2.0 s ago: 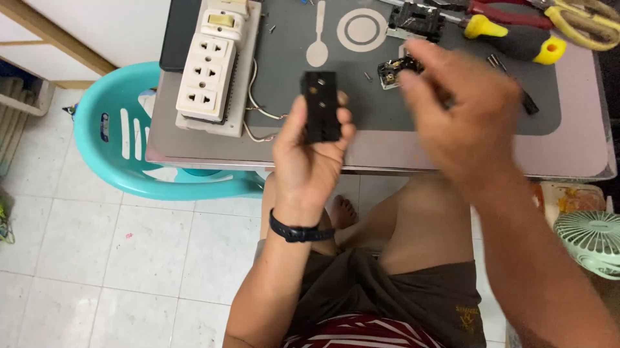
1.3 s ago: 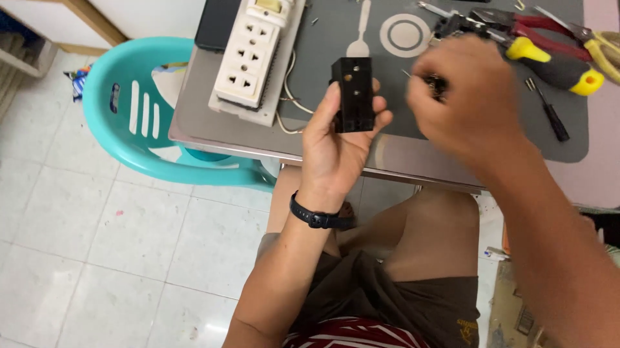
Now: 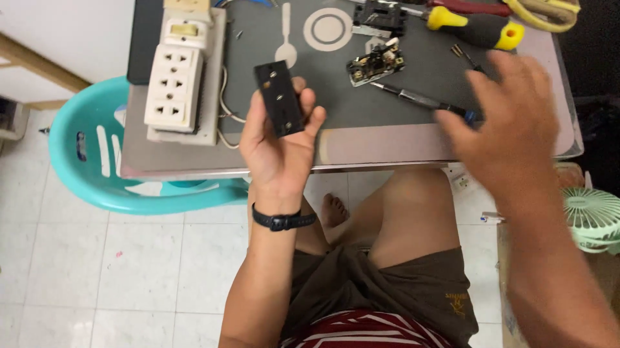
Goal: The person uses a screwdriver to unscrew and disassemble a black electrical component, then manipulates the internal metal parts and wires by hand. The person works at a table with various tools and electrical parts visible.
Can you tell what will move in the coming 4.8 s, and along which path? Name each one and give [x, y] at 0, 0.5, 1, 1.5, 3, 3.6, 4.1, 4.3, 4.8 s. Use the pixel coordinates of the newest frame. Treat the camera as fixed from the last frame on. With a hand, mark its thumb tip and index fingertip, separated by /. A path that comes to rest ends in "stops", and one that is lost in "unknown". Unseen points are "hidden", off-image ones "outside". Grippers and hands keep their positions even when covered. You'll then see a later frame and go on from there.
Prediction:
black circuit breaker with white label: [279, 99] [291, 96] [297, 98] [300, 100] [312, 100] [303, 104] stops
precision screwdriver with blue cap: [424, 102] [430, 129] [390, 147] [390, 145] [396, 141] [388, 142] [381, 150] [387, 150] [376, 146]
left hand: [260, 96]/[287, 78] [274, 92]/[294, 75] [280, 95]/[297, 80] [285, 96]/[290, 64] [304, 94]/[301, 63] [309, 103]/[294, 71] [320, 105]/[294, 75] [323, 102]/[299, 72] [316, 98]/[297, 71]
right hand: [445, 111]/[472, 78] [458, 142]/[457, 130] [424, 155]/[432, 147] [422, 153]/[429, 144] [411, 149]/[420, 136] [391, 172]/[412, 117] [392, 151]/[417, 159] [394, 162]/[414, 148] [386, 162]/[403, 145]

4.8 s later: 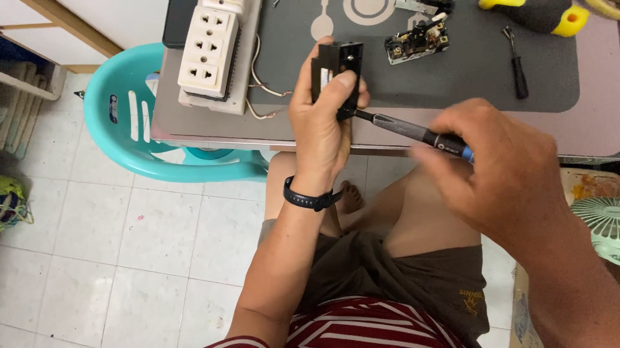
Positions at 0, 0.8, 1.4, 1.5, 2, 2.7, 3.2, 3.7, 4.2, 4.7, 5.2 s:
black circuit breaker with white label: [337, 77] [349, 82] [353, 86] [355, 86] [370, 85] [358, 84] [356, 86] [357, 85] [363, 86] [359, 88] [358, 89]
precision screwdriver with blue cap: [409, 130] [467, 118] [437, 108] [441, 108] [456, 121] [444, 104] [443, 102] [442, 105] [445, 111] [438, 113] [438, 109]
left hand: [351, 74]/[333, 44] [361, 79]/[350, 45] [362, 83]/[357, 48] [368, 84]/[361, 49] [387, 97]/[375, 55] [372, 92]/[360, 61] [373, 91]/[361, 62] [375, 92]/[361, 61] [379, 95]/[373, 69] [377, 97]/[369, 69] [375, 99]/[368, 69]
right hand: [417, 149]/[438, 131] [479, 127]/[483, 116] [447, 118]/[457, 107] [450, 117]/[462, 109] [481, 135]/[471, 143] [458, 118]/[474, 113] [450, 117]/[475, 93] [465, 103]/[463, 128] [448, 116]/[473, 128] [450, 116]/[493, 148] [420, 123]/[445, 97]

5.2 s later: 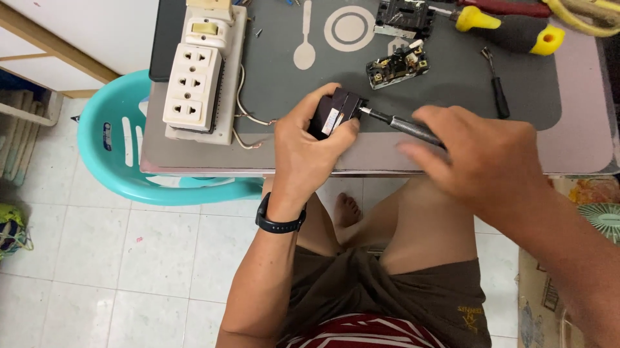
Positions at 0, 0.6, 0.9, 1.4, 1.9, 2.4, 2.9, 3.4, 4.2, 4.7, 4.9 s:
black circuit breaker with white label: [336, 115] [333, 117] [334, 116] [339, 118] [318, 111] [321, 114] [330, 115] [328, 120] [323, 122] [337, 123] [341, 136]
precision screwdriver with blue cap: [417, 130] [415, 133] [414, 131] [418, 138] [387, 165] [378, 169] [399, 167] [400, 168] [401, 173] [441, 138] [439, 123]
left hand: [353, 124]/[345, 95] [350, 126]/[343, 99] [349, 125]/[344, 98] [356, 129]/[345, 90] [308, 92]/[315, 68] [317, 96]/[317, 71] [347, 120]/[332, 81] [343, 128]/[328, 81] [337, 132]/[319, 83] [345, 139]/[335, 92] [344, 149]/[345, 112]
right hand: [400, 145]/[422, 119] [404, 139]/[422, 152] [398, 129]/[440, 159] [410, 130]/[410, 154] [382, 154]/[380, 159] [362, 164]/[373, 165] [381, 167]/[401, 178] [377, 178]/[386, 156] [375, 174]/[391, 181] [420, 143]/[432, 140] [415, 127]/[422, 124]

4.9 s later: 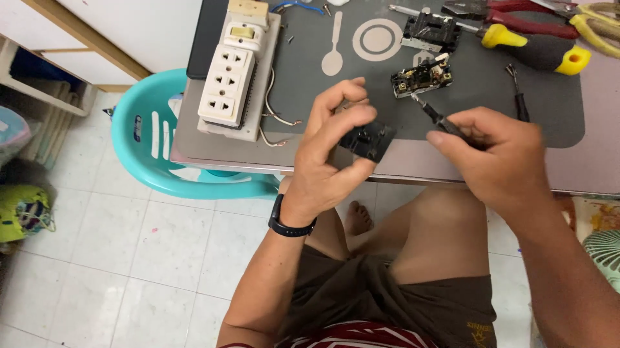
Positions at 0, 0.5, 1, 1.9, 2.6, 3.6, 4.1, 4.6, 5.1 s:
black circuit breaker with white label: [366, 137] [335, 145] [329, 147] [369, 169] [329, 159] [357, 140] [350, 134] [348, 133] [344, 131]
precision screwdriver with blue cap: [460, 133] [472, 124] [476, 124] [410, 163] [448, 125] [439, 146] [429, 131] [436, 124] [436, 124]
left hand: [367, 150]/[373, 115] [308, 142]/[350, 113] [305, 132]/[361, 107] [351, 149]/[387, 122] [314, 120]/[380, 129] [372, 144]/[369, 101] [366, 155]/[330, 97] [354, 144]/[327, 138] [340, 136]/[327, 134]
right hand: [436, 136]/[443, 134] [454, 126]/[464, 127] [459, 127]/[459, 127] [357, 167]/[378, 153] [447, 134]/[439, 129] [422, 144]/[420, 139] [390, 123]/[399, 112] [361, 110]/[362, 101] [338, 127]/[345, 111]

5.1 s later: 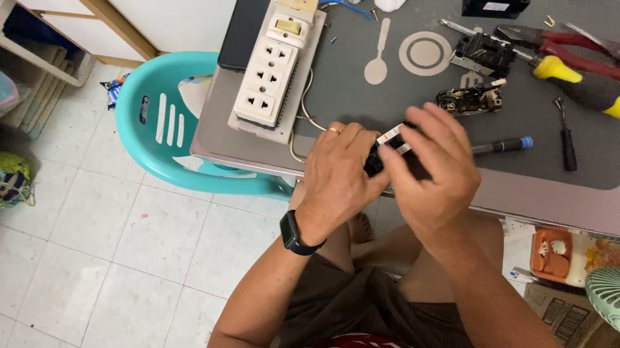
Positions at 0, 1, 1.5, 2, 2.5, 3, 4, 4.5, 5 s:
black circuit breaker with white label: [393, 147] [415, 161] [444, 176] [478, 189] [496, 217] [509, 192] [488, 199] [459, 195] [435, 91]
left hand: [388, 152]/[373, 147] [404, 157]/[408, 148] [432, 178]/[431, 162] [450, 182]/[460, 186] [461, 206]/[472, 183] [471, 184]/[486, 165] [452, 196]/[463, 173] [441, 194]/[447, 174] [423, 116]/[439, 55]
right hand: [387, 141]/[399, 126] [381, 180]/[403, 163] [460, 166]/[465, 150] [466, 194]/[482, 181] [485, 255]/[492, 237] [506, 224]/[514, 200] [489, 240]/[543, 195] [471, 195]/[481, 172] [426, 284]/[438, 243]

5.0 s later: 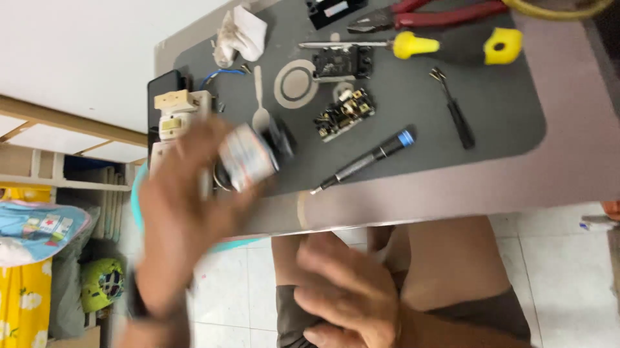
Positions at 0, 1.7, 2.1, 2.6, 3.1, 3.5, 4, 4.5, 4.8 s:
precision screwdriver with blue cap: [363, 161] [363, 161] [363, 161] [363, 161] [369, 151] [356, 150] [367, 139] stops
open breaker half with brass mechanism: [344, 113] [344, 113] [338, 113] [283, 176] [288, 173] [291, 176] [286, 177] [291, 179] [294, 181]
right hand: [315, 334]/[302, 296] [361, 334]/[358, 322] [354, 326]/[350, 315] [364, 174]/[357, 149] [389, 154]/[379, 142] [365, 153]/[360, 135] [307, 181]/[285, 169] [303, 182]/[291, 163] [303, 186]/[298, 178]

